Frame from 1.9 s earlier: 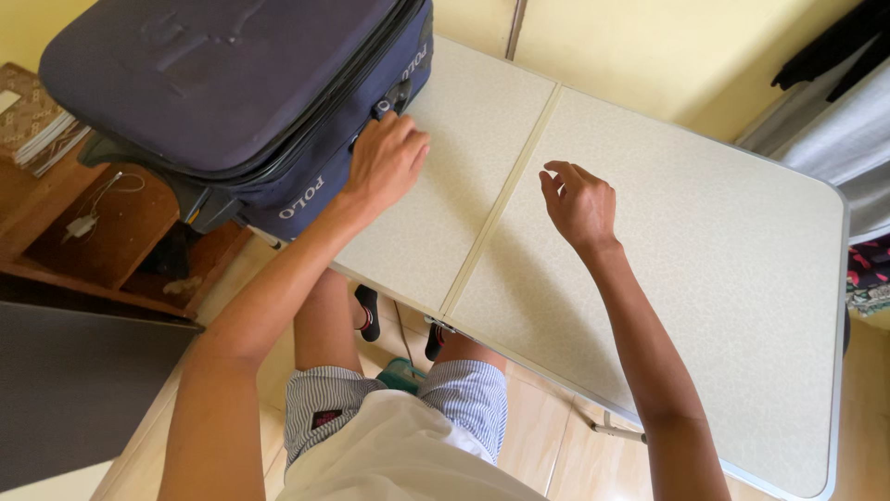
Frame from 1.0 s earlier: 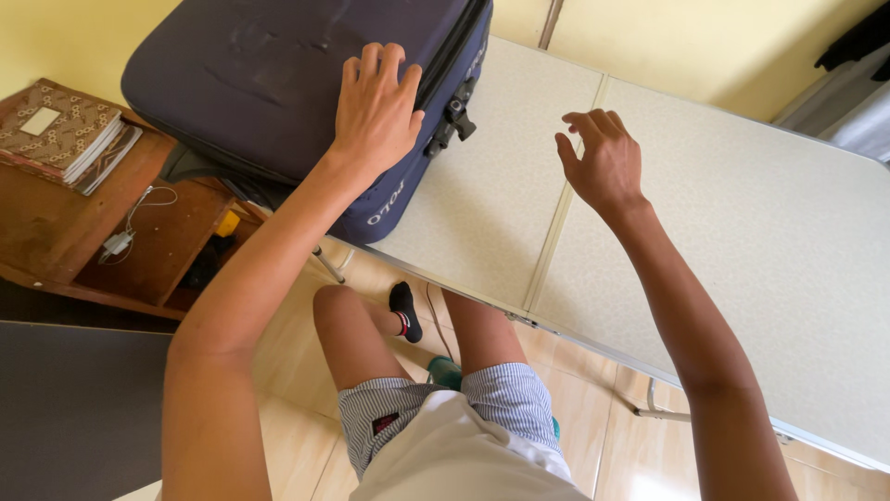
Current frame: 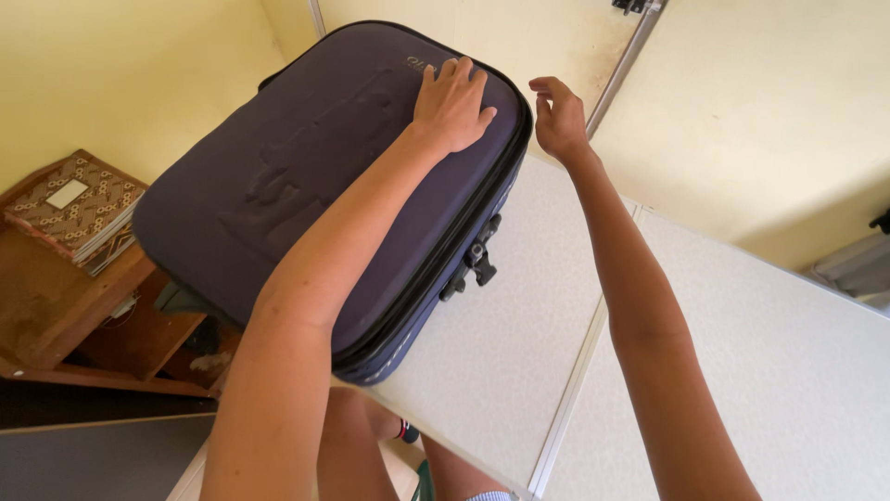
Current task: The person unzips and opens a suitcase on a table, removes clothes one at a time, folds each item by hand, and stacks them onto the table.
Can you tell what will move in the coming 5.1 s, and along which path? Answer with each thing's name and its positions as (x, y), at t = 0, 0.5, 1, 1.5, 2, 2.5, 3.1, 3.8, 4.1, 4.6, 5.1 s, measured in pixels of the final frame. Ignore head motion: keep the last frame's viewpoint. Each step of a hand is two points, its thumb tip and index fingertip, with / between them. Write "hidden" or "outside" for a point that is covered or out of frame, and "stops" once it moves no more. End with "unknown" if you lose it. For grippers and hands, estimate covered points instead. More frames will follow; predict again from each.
navy Polo suitcase: (331, 195) (331, 195) (315, 199) (319, 198) (324, 203) (326, 205) (332, 197) (339, 208) (340, 212) (340, 228) (343, 247)
left hand: (492, 113)/(476, 77) (504, 94)/(483, 63) (505, 95)/(490, 71) (507, 94)/(497, 72) (509, 95)/(498, 73) (514, 108)/(503, 99) (516, 171)/(524, 145) (493, 206)/(503, 182) (484, 218)/(494, 203) (469, 242)/(468, 241) (444, 284)/(442, 280)
right hand: (543, 96)/(534, 84) (511, 83)/(492, 80) (514, 101)/(506, 97) (516, 101)/(514, 93) (528, 103)/(525, 102) (537, 128)/(536, 128) (536, 158)/(533, 157) (516, 200)/(515, 198) (505, 220)/(506, 219) (486, 257)/(486, 255) (461, 299)/(459, 295)

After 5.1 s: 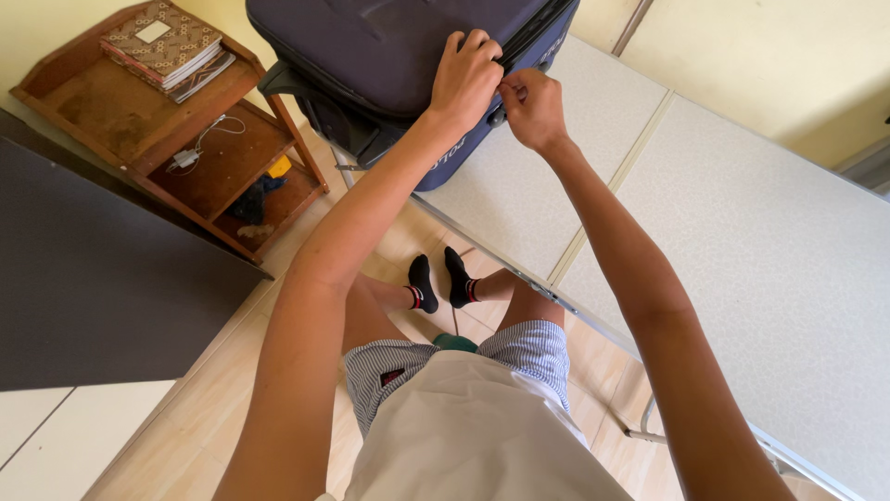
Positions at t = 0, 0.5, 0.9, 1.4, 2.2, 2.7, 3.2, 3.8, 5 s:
navy Polo suitcase: (410, 45) (412, 44) (419, 31) (418, 26) (408, 15) (403, 11) (403, 2) outside (431, 8)
left hand: (492, 80)/(491, 77) (466, 107)/(463, 98) (451, 123)/(448, 111) (426, 133)/(423, 118) (356, 125)/(349, 121) (303, 98)/(297, 98) (253, 65)/(245, 63) (209, 21)/(204, 26) outside
right hand: (506, 88)/(504, 87) (477, 106)/(474, 107) (459, 117)/(459, 118) (436, 128)/(434, 130) (355, 106)/(361, 109) (311, 100)/(311, 94) (261, 64)/(260, 59) (211, 16)/(214, 20) outside

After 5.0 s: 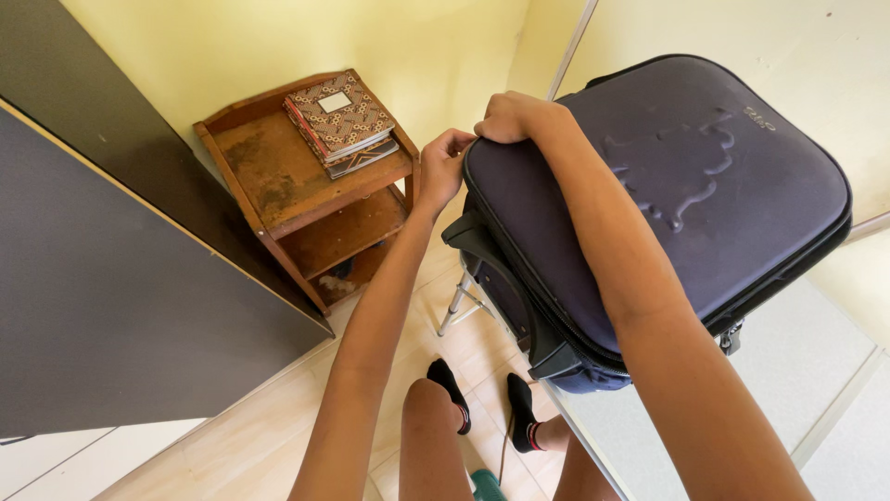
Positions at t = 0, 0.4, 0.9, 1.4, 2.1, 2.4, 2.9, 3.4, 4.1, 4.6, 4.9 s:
navy Polo suitcase: (654, 209) (650, 210) (642, 201) (632, 216) (632, 216) (632, 216) (636, 219) (631, 225) (648, 230) (653, 229) (645, 232)
left hand: (479, 142)/(478, 142) (481, 142)/(482, 131) (489, 147)/(475, 122) (620, 311)/(622, 261) (707, 390)/(729, 312) (703, 399)/(742, 316) (703, 363)/(746, 327) (714, 353)/(751, 326) (567, 317)/(597, 295) (540, 279)/(557, 263) (527, 253)/(539, 235)
right hand: (485, 129)/(499, 133) (484, 129)/(491, 129) (504, 157)/(515, 124) (610, 277)/(628, 232) (738, 314)/(775, 275) (752, 321)/(798, 281) (752, 309)/(805, 280) (767, 299)/(811, 282) (791, 271)/(843, 256) (819, 248)/(839, 232) (797, 251)/(830, 219)

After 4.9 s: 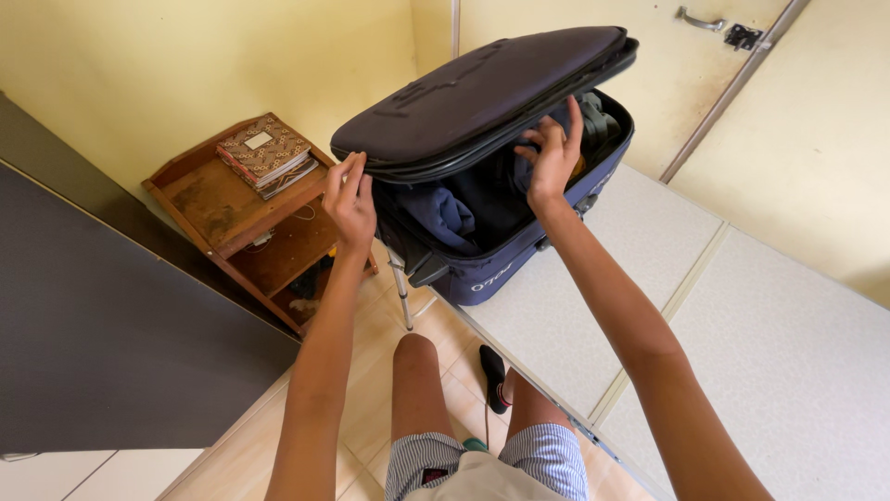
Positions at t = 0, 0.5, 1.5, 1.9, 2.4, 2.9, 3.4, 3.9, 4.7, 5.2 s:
navy Polo suitcase: (487, 160) (488, 150) (467, 125) (462, 135) (486, 168) stops
left hand: (365, 174)/(362, 154) (349, 143)/(337, 132) (313, 119)/(293, 98) (306, 108)/(293, 100) (314, 140)/(317, 149) (317, 137)/(310, 158) (357, 98)/(341, 94) (491, 139)/(479, 125) (562, 189)/(553, 161) (537, 192)/(526, 164)
right hand: (550, 127)/(568, 102) (456, 124)/(495, 91) (349, 115)/(332, 53) (336, 126)/(331, 92) (335, 129)/(349, 140) (335, 129)/(346, 135) (386, 111)/(382, 90) (527, 124)/(525, 100) (629, 219)/(628, 185) (610, 205)/(606, 180)

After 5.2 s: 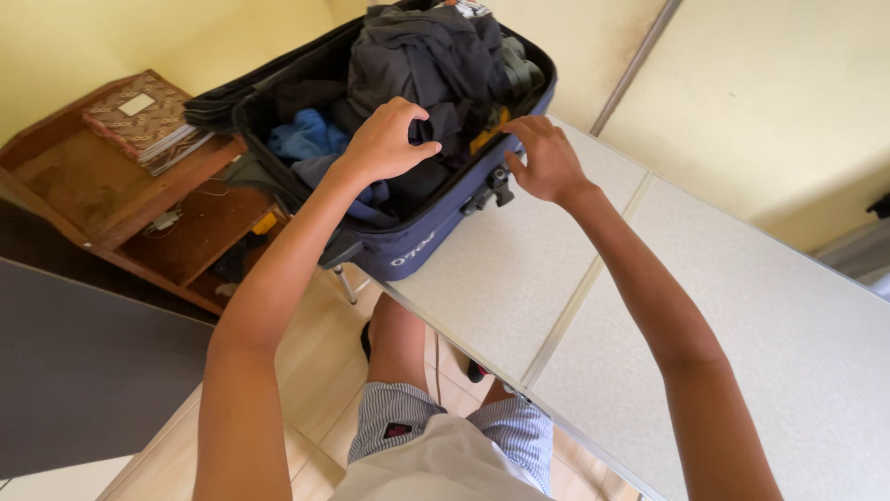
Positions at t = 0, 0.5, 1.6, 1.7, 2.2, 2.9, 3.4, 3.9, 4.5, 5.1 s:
slate-blue fleece garment: (327, 181) (327, 181) (348, 158) (350, 156) (376, 136) (384, 118) (390, 117) (391, 123) (456, 99) (460, 135)
left hand: (435, 149)/(422, 119) (336, 144)/(314, 121) (324, 136)/(306, 135) (324, 127)/(305, 129) (347, 150)/(317, 84) (304, 69)/(294, 55) (339, 87)/(312, 50) (344, 139)/(298, 94) (445, 79)/(431, 23) (418, 196)/(423, 84)
right hand: (511, 158)/(505, 131) (419, 124)/(410, 95) (341, 156)/(345, 140) (338, 144)/(336, 125) (398, 98)/(386, 84) (411, 78)/(401, 74) (398, 92)/(417, 68) (409, 91)/(443, 64) (488, 30)/(470, 18) (523, 156)/(536, 125)

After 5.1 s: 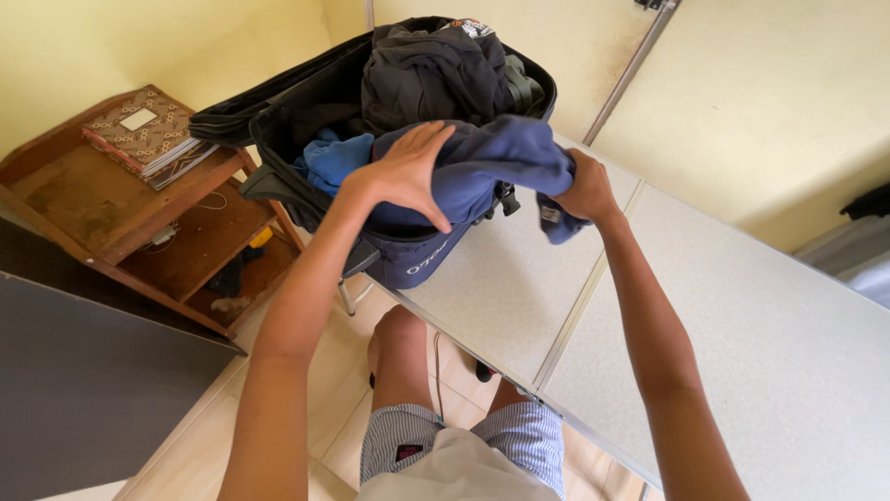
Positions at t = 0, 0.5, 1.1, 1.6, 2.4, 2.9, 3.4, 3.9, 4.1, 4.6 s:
slate-blue fleece garment: (480, 164) (485, 180) (521, 209) (599, 246) (652, 300) (684, 321) (867, 349) outside outside outside
left hand: (447, 230)/(453, 120) (417, 216)/(430, 131) (445, 178)/(473, 157) (518, 231)/(581, 181) (562, 269)/(583, 245) (591, 259)/(618, 243) (787, 238)/(836, 239) outside outside outside
right hand: (545, 187)/(557, 157) (549, 212)/(561, 185) (594, 238)/(602, 226) (701, 295)/(716, 291) (738, 363)/(759, 357) (758, 400)/(790, 393) outside outside outside outside

